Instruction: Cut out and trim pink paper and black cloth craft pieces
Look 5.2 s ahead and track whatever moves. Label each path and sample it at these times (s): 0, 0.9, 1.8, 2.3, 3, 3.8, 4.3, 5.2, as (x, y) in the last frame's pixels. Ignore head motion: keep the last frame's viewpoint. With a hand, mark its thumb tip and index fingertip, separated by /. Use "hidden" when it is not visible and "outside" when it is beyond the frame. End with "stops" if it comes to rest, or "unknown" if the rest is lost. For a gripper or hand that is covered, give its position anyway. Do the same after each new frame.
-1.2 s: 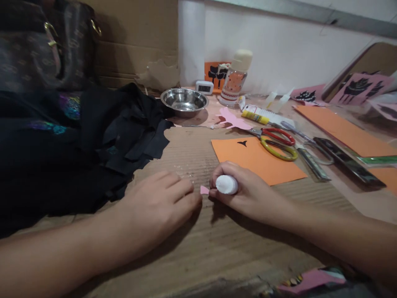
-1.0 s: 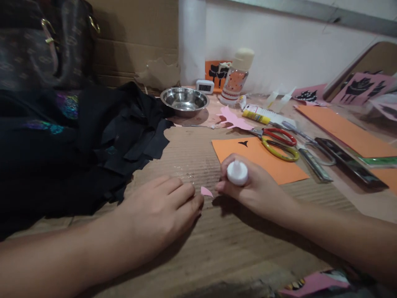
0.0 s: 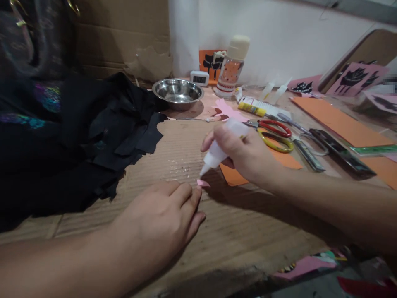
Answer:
white glue bottle with yellow label: (222, 147) (214, 144) (222, 139) (217, 138) (220, 150) (219, 138) (221, 137) (223, 144)
right hand: (213, 127)/(208, 154) (199, 148)/(198, 146) (224, 124)/(204, 146) (204, 140)/(214, 137) (202, 142)/(211, 162) (206, 143)/(205, 137) (203, 146)/(207, 136) (200, 143)/(206, 157)

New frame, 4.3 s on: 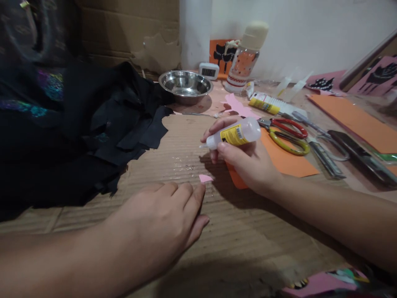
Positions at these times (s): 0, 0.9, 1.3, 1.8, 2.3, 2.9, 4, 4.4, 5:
white glue bottle with yellow label: (233, 135) (234, 142) (208, 146) (221, 144) (212, 160) (204, 175) (226, 132) (228, 125) (249, 120)
left hand: (203, 217)/(204, 185) (202, 216)/(204, 184) (203, 215)/(200, 191) (203, 215)/(202, 187) (206, 215)/(199, 199) (205, 215)/(200, 197) (204, 215)/(205, 186) stops
right hand: (212, 144)/(217, 133) (209, 140)/(214, 155) (191, 162)/(185, 142) (199, 158)/(194, 133) unknown

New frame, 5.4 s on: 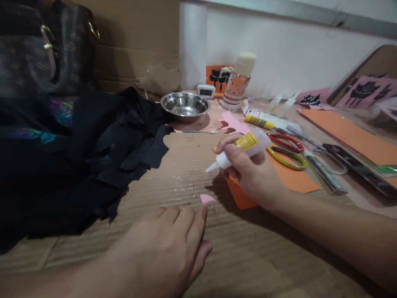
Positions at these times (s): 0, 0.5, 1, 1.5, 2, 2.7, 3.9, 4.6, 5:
white glue bottle with yellow label: (243, 147) (241, 138) (240, 143) (232, 171) (228, 171) (230, 165) (227, 170) (229, 183) (228, 179)
right hand: (223, 141)/(221, 152) (232, 130)/(222, 144) (233, 137)/(219, 152) (226, 162)/(216, 175) (214, 160)/(216, 180) (207, 171)/(221, 158) (206, 164)/(215, 179) (197, 191)/(213, 196) (198, 187)/(214, 191)

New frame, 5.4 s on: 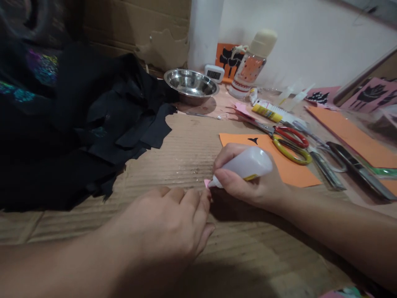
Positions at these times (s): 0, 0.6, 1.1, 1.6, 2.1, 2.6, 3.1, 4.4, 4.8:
white glue bottle with yellow label: (243, 166) (246, 160) (243, 161) (241, 159) (240, 158) (238, 154) (243, 159) (241, 161) (241, 163)
left hand: (204, 222)/(204, 196) (209, 221)/(206, 194) (208, 221)/(209, 191) (208, 218)/(208, 195) (208, 217)/(210, 192) (208, 218)/(210, 189) (206, 215)/(209, 191) (205, 219)/(205, 192) (207, 222)/(203, 194)
right hand: (207, 173)/(222, 178) (209, 164)/(222, 169) (210, 165)/(225, 175) (210, 162)/(224, 174) (211, 158)/(227, 173) (215, 147)/(227, 166) (211, 161)/(229, 176) (209, 168)/(229, 182) (208, 176)/(227, 181)

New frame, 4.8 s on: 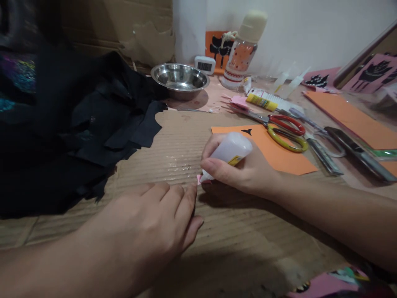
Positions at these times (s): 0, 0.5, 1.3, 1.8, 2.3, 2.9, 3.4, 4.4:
white glue bottle with yellow label: (226, 155) (224, 157) (226, 157) (240, 148) (231, 160) (231, 162) (247, 151) (232, 157)
left hand: (197, 216)/(194, 189) (198, 216)/(194, 192) (186, 199)/(194, 186) (174, 202)/(191, 190) stops
right hand: (192, 170)/(214, 174) (189, 179)/(209, 178) (198, 171)/(213, 158) (210, 151)/(220, 151) (200, 173)/(217, 169) (200, 175)/(221, 171) (210, 155)/(227, 156) (199, 168)/(218, 163)

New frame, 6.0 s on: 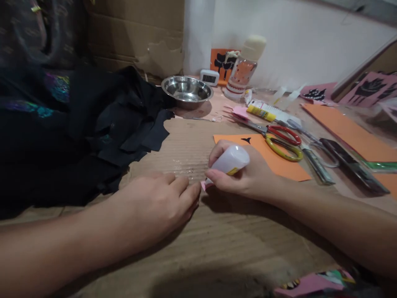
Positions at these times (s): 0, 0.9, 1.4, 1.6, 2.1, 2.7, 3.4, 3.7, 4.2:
white glue bottle with yellow label: (228, 163) (225, 167) (229, 163) (228, 164) (232, 161) (288, 62) (221, 101) (218, 97) (218, 97)
left hand: (187, 202)/(195, 193) (176, 205)/(194, 199) (174, 204)/(196, 196) (174, 207)/(197, 195) (171, 209)/(200, 193) (176, 207)/(203, 189) (177, 204)/(203, 193) (186, 207)/(200, 192) (187, 205)/(200, 191)
right hand: (201, 175)/(214, 171) (197, 181)/(212, 174) (201, 176)/(216, 171) (200, 179)/(215, 175) (203, 175)/(219, 171) (267, 85)/(253, 72) (211, 109)/(211, 104) (223, 110)/(218, 108) (231, 209)/(223, 213)

